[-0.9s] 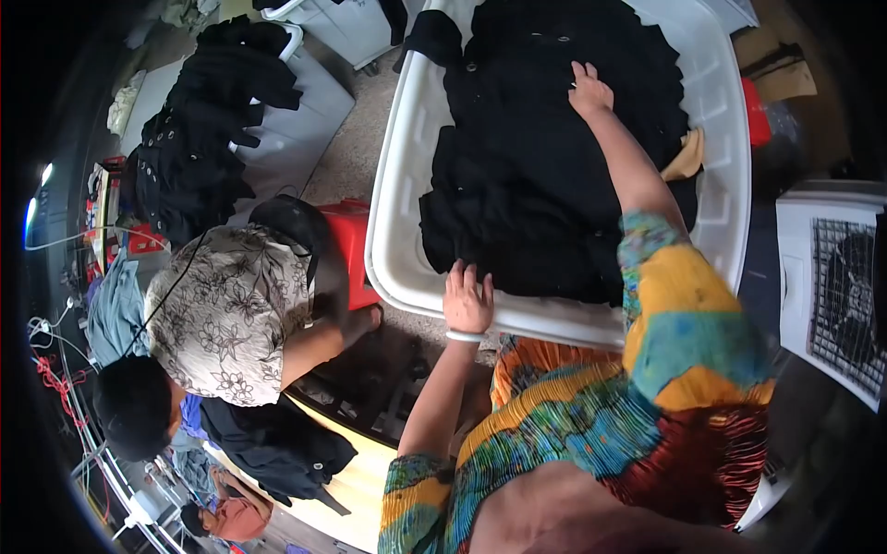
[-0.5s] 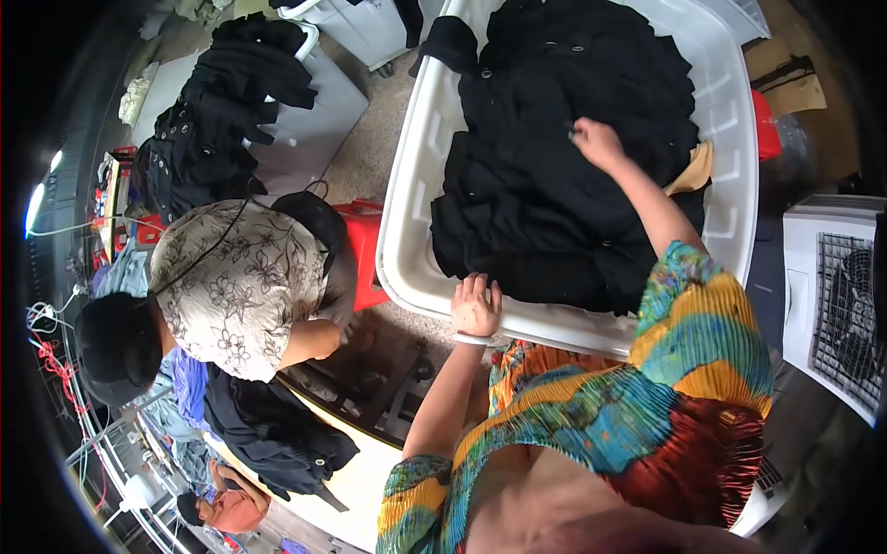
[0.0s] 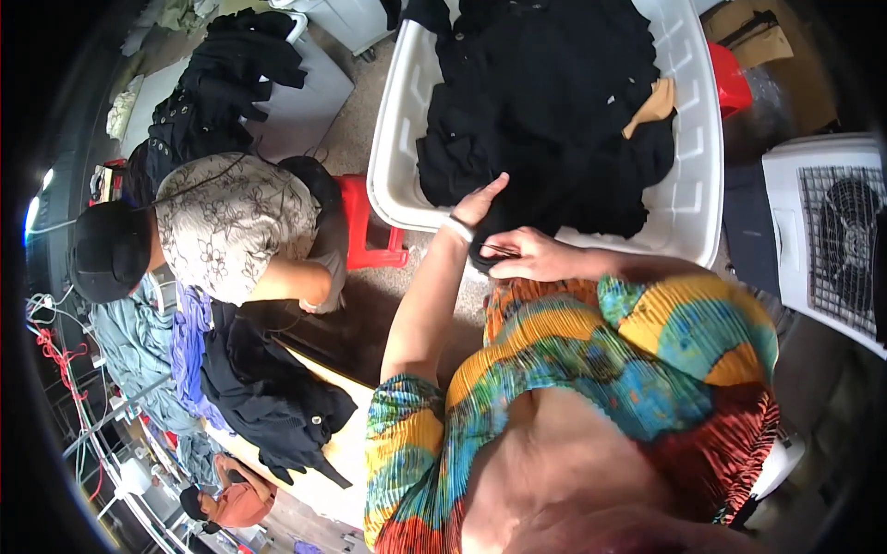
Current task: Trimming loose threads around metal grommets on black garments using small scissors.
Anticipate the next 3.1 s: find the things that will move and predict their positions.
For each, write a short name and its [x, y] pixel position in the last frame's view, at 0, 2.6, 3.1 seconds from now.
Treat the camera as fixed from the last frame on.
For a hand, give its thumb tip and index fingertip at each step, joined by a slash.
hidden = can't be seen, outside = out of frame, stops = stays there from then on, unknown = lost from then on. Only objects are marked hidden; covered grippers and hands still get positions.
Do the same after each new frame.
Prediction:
black buttoned garment: [534, 159] [324, 313] [378, 518]
left hand: [503, 174]/[510, 192] [348, 415]/[352, 408] outside

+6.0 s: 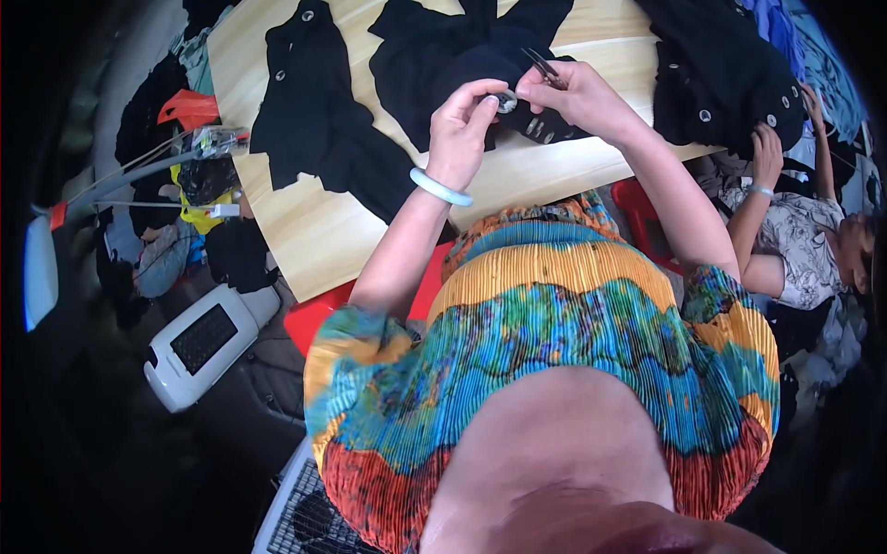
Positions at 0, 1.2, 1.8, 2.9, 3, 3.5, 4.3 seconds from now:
black buttoned garment: [464, 66] [493, 57] [494, 73] [500, 67] [502, 68] [508, 65] [499, 73]
small thread scissors: [542, 66] [504, 83] [540, 75] [573, 101] [573, 101] [536, 116] [577, 110]
left hand: [496, 101]/[505, 86] [472, 77]/[487, 75] [440, 80]/[457, 88] [467, 100]/[482, 77] [468, 100]/[483, 75] [478, 107]/[501, 84] [427, 76]/[462, 52]
right hand: [523, 90]/[524, 95] [511, 92]/[519, 74] [529, 81]/[539, 72] [550, 110]/[557, 82] [548, 112]/[553, 83] [534, 114]/[533, 95] [564, 117]/[551, 76]

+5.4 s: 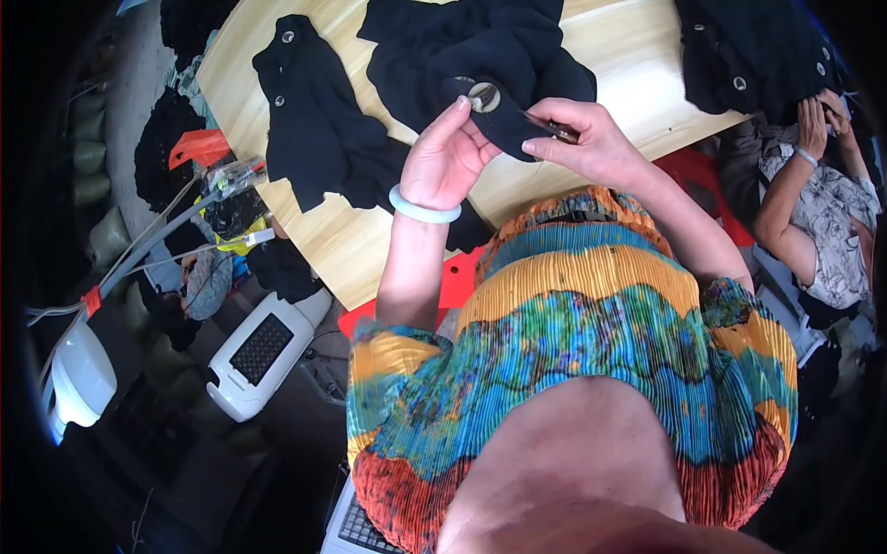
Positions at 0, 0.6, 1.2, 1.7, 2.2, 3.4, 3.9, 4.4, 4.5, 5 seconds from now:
black buttoned garment: [478, 66] [477, 63] [487, 67] [490, 64] [487, 60] [495, 70] [495, 66] [501, 61] [501, 61] [499, 70]
small thread scissors: [554, 130] [569, 90] [539, 109] [545, 105] [537, 111] [614, 64] [564, 129] [541, 124] [542, 123] [548, 137]
left hand: [447, 95]/[484, 89] [482, 100]/[482, 104] [490, 103]/[489, 113] [491, 101]/[494, 110] [487, 98]/[502, 94] [479, 117]/[492, 117] [466, 116]/[485, 104] [472, 113]/[499, 98] [478, 113]/[504, 103] [490, 141]/[494, 117]
right hand: [531, 148]/[525, 128] [553, 107]/[560, 77] [548, 119]/[542, 88] [547, 113]/[548, 91] [530, 122]/[538, 98] [579, 79]/[576, 57] [559, 149]/[559, 128] [550, 143]/[544, 130] [552, 143]/[544, 133] [548, 152]/[548, 142]

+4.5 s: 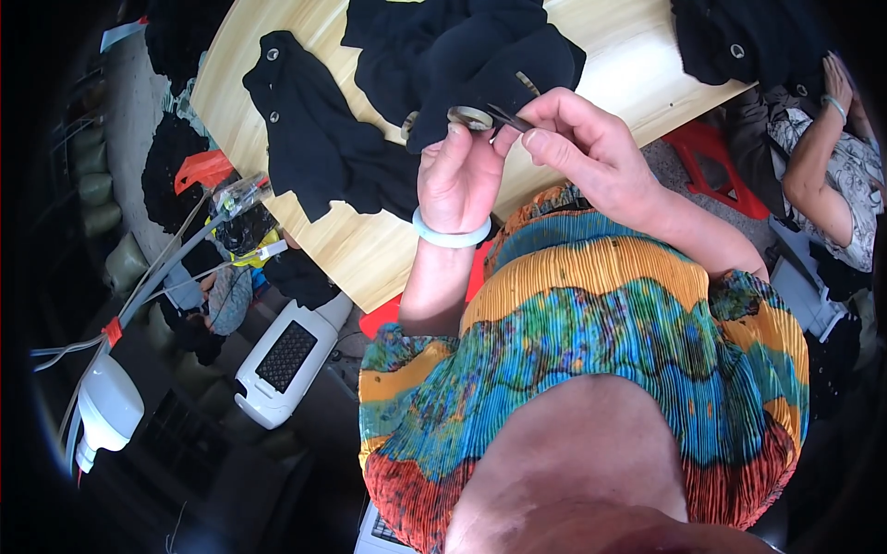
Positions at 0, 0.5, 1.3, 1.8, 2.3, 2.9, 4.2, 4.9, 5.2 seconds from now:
black buttoned garment: [464, 62] [465, 72] [460, 74] [447, 73] [449, 79] [446, 75] [449, 64] [457, 67] [449, 62]
small thread scissors: [516, 122] [524, 136] [527, 91] [539, 102] [517, 83] [529, 63] [504, 103] [530, 162] [524, 113]
left hand: [448, 121]/[473, 107] [465, 147]/[467, 121] [449, 144]/[462, 107] [452, 143]/[471, 103] [362, 117]/[390, 82] [429, 105]/[457, 84] [434, 104]/[458, 85] [436, 99]/[459, 84] [467, 108]/[484, 98]
right hand: [528, 142]/[521, 131] [525, 153]/[527, 140] [538, 113]/[534, 104] [512, 128]/[502, 93] [507, 111]/[482, 91] [514, 78]/[511, 54] [522, 115]/[517, 88] [534, 160]/[518, 149] [520, 121]/[515, 98]

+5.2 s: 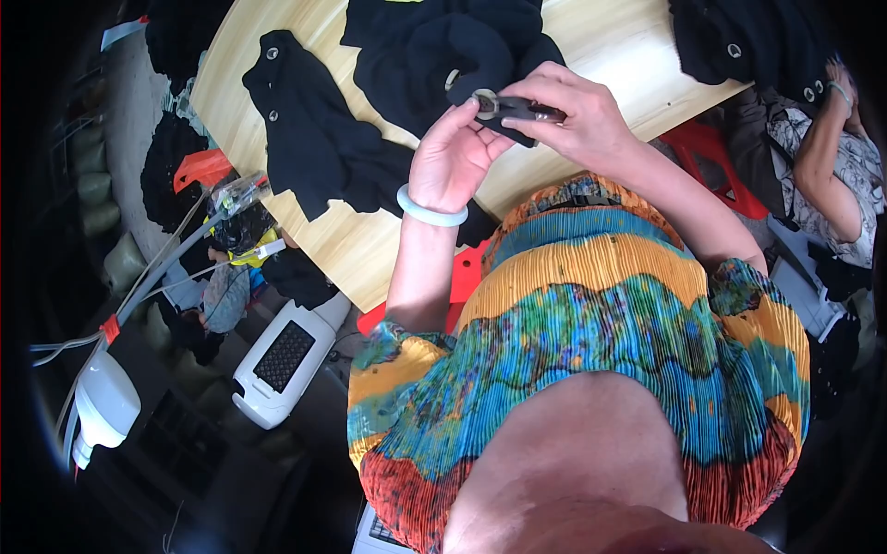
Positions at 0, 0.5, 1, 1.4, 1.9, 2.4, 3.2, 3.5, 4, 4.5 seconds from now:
black buttoned garment: [450, 58] [462, 69] [464, 72] [460, 75] [462, 76] [461, 84] [456, 77] [455, 82] [456, 92] [461, 86]
small thread scissors: [524, 109] [575, 58] [534, 129] [525, 138] [524, 140] [542, 122] [544, 124] [537, 103] [567, 123] [521, 149]
left hand: [468, 104]/[485, 94] [460, 125]/[470, 91] [451, 133]/[460, 102] [447, 144]/[457, 121] [463, 157]/[465, 123] [468, 157]/[469, 122] [460, 153]/[470, 113] [473, 169]/[479, 124] [448, 161]/[453, 122] [455, 161]/[459, 132]
right hand: [520, 116]/[515, 94] [554, 76]/[553, 45] [535, 148]/[534, 125] [529, 156]/[529, 132] [529, 160]/[529, 139] [536, 144]/[535, 123] [518, 137]/[520, 117] [505, 116]/[511, 97] [576, 135]/[556, 111] [532, 165]/[532, 150]

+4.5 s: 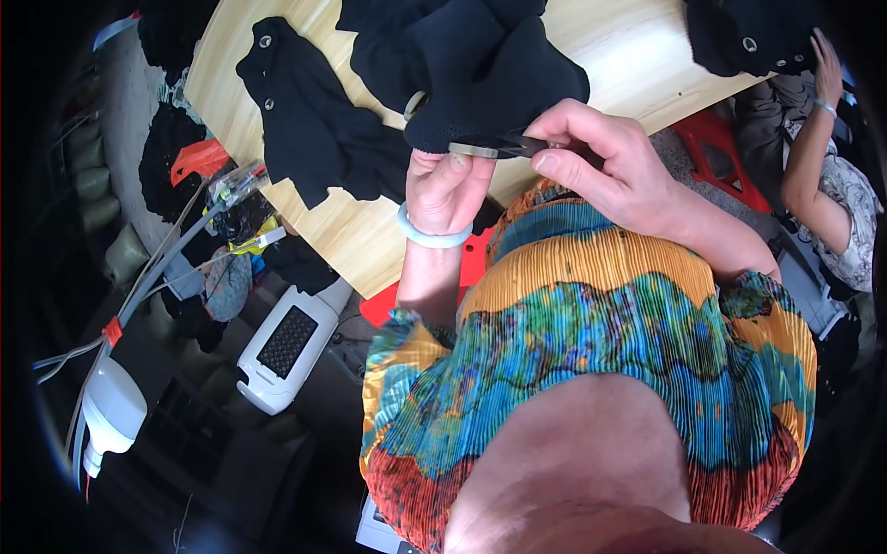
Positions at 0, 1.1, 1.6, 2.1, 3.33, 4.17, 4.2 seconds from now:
black buttoned garment: [464, 76] [445, 69] [445, 73] [452, 74] [454, 88] [463, 82] [463, 81]
small thread scissors: [529, 145] [544, 137] [530, 113] [533, 158] [545, 121] [530, 148] [530, 148]
left hand: [458, 158]/[462, 126] [452, 147]/[472, 101] [464, 159]/[489, 106] [446, 164]/[474, 109] [457, 158]/[464, 107] [462, 169]/[466, 133] [461, 171]/[466, 133]
right hand: [541, 164]/[541, 146] [531, 134]/[510, 106] [530, 105]/[519, 91] [534, 145]/[522, 125] [551, 149]/[549, 116] [537, 166]/[538, 146] [537, 163]/[539, 145]

